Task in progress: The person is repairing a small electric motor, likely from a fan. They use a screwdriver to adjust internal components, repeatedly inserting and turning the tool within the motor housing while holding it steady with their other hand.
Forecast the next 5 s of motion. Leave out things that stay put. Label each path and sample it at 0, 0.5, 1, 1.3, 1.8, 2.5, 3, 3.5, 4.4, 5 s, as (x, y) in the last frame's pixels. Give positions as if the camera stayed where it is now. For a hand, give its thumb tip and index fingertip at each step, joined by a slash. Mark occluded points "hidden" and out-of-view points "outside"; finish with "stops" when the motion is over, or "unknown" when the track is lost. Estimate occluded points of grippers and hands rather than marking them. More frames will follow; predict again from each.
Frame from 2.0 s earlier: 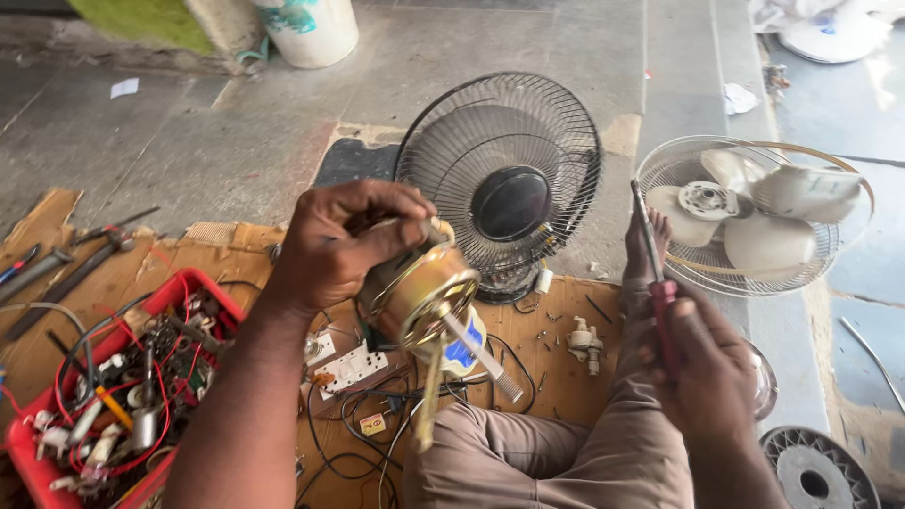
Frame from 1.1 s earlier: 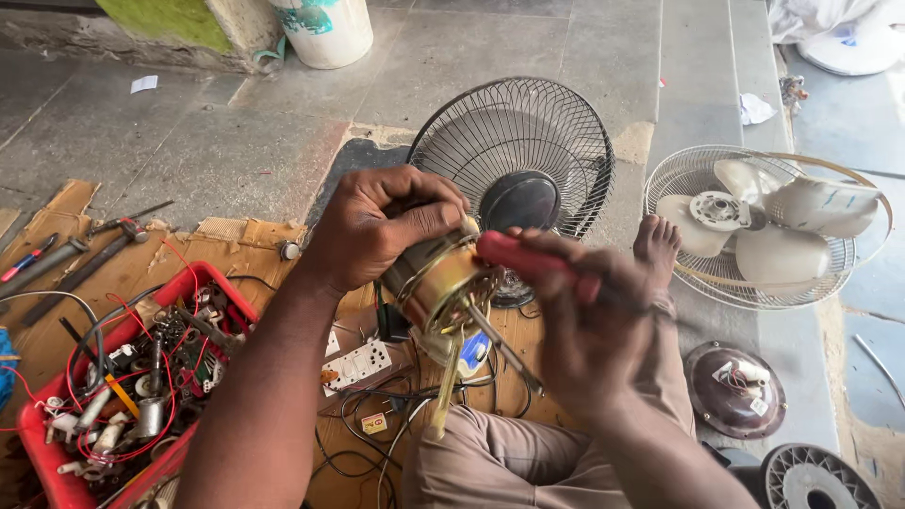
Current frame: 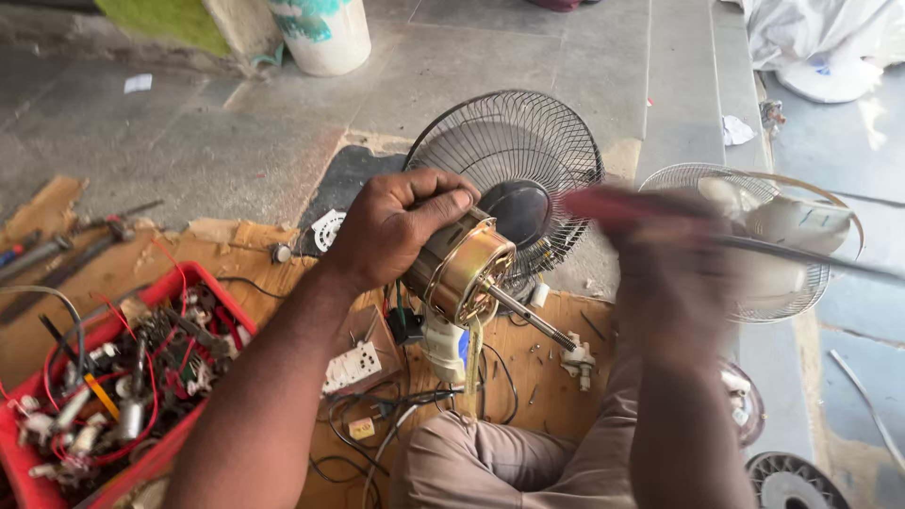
brass-colored fan motor: (460, 264) (454, 257) (479, 236) (495, 237) (458, 236) (478, 274) (482, 299) (486, 311) (483, 224) (475, 214)
red-handled screwdriver: (707, 233) (625, 204) (664, 289) (729, 302) (603, 313) (536, 274) (654, 178) (497, 166) (551, 238) (591, 290)
left hand: (465, 196)/(478, 196) (450, 187)/(463, 191) (502, 186)/(449, 158) (539, 209)/(494, 171) (477, 148)/(437, 216) (490, 366)/(501, 214) (455, 356)/(485, 257) (457, 331)/(469, 205) (460, 229)/(464, 167) (459, 211)/(460, 159)
right hand: (636, 216)/(621, 188) (590, 191)/(573, 180) (672, 276)/(656, 274) (730, 303)/(712, 277) (544, 332)/(542, 325) (492, 322)/(504, 260) (584, 238)/(589, 214) (474, 211)/(469, 206) (672, 269)/(667, 227) (624, 313)/(620, 287)

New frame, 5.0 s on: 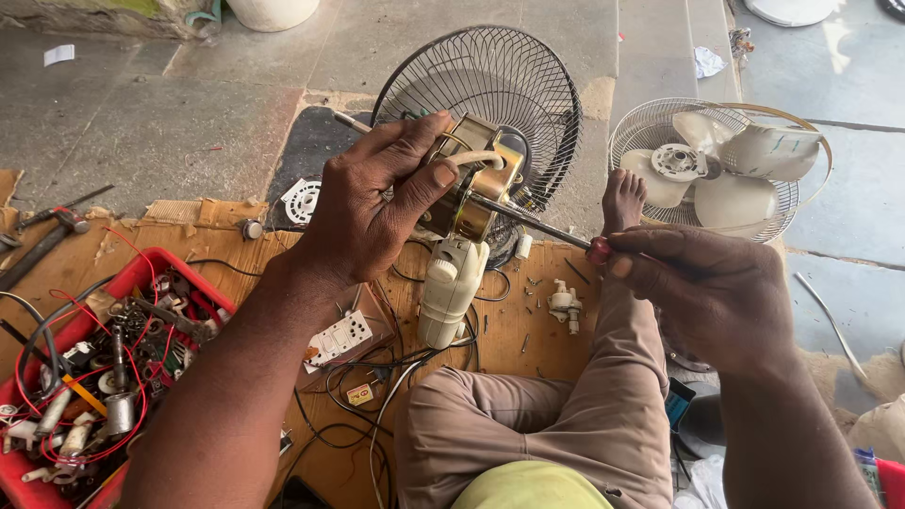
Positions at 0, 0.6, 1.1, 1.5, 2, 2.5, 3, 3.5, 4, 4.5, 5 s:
brass-colored fan motor: (464, 177) (465, 167) (444, 172) (448, 171) (442, 171) (441, 158) (456, 156) (452, 152) (454, 153) (410, 177) (455, 233)
red-handled screwdriver: (587, 246) (592, 237) (564, 251) (545, 265) (546, 248) (515, 254) (556, 267) (542, 243) (553, 240) (589, 317) (578, 446)
left hand: (448, 175)/(442, 117) (445, 166)/(435, 112) (506, 252)/(423, 110) (484, 218)/(420, 113) (484, 203)/(411, 112) (486, 190)/(399, 136) (498, 194)/(423, 135) (499, 183)/(415, 130) (509, 190)/(422, 139) (475, 227)/(369, 161) (466, 295)/(423, 170)
right hand: (622, 267)/(616, 240) (612, 257)/(612, 229) (604, 268)/(606, 258) (637, 262)/(594, 252) (601, 280)/(612, 236) (568, 280)/(582, 254) (612, 267)/(598, 303) (630, 255)/(621, 243) (613, 247)/(621, 242) (643, 342)/(632, 318) (614, 332)/(610, 285)

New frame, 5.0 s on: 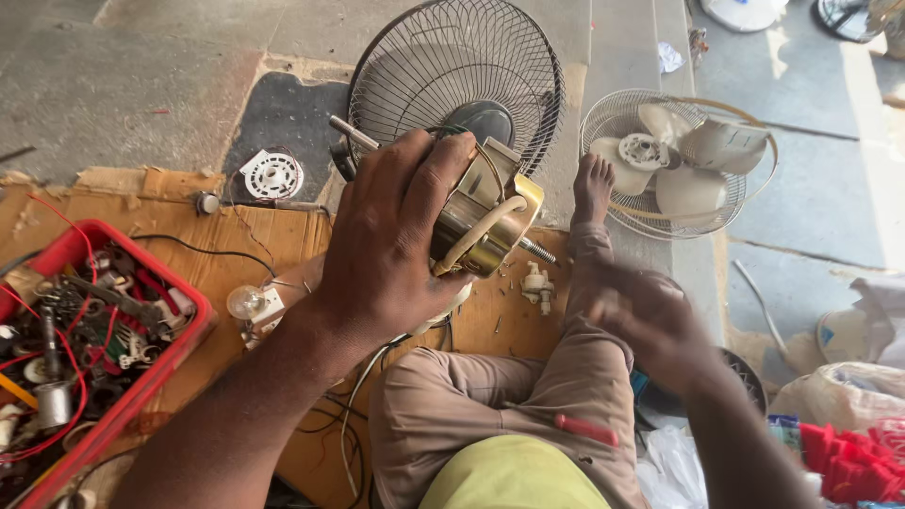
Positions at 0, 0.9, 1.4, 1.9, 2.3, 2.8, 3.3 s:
brass-colored fan motor: (478, 209) (562, 278) (553, 277) (546, 282) (557, 258) (578, 258) (481, 133)
left hand: (477, 273)/(461, 140) (571, 364)/(551, 187) (559, 363)/(512, 195) (549, 367)/(501, 234) (542, 323)/(524, 174) (586, 338)/(561, 177) (511, 214)/(467, 49)
right hand: (604, 315)/(597, 272) (571, 339)/(565, 210) (582, 339)/(557, 210) (591, 346)/(558, 212) (581, 324)/(566, 178) (582, 324)/(574, 178) (544, 288)/(542, 278)

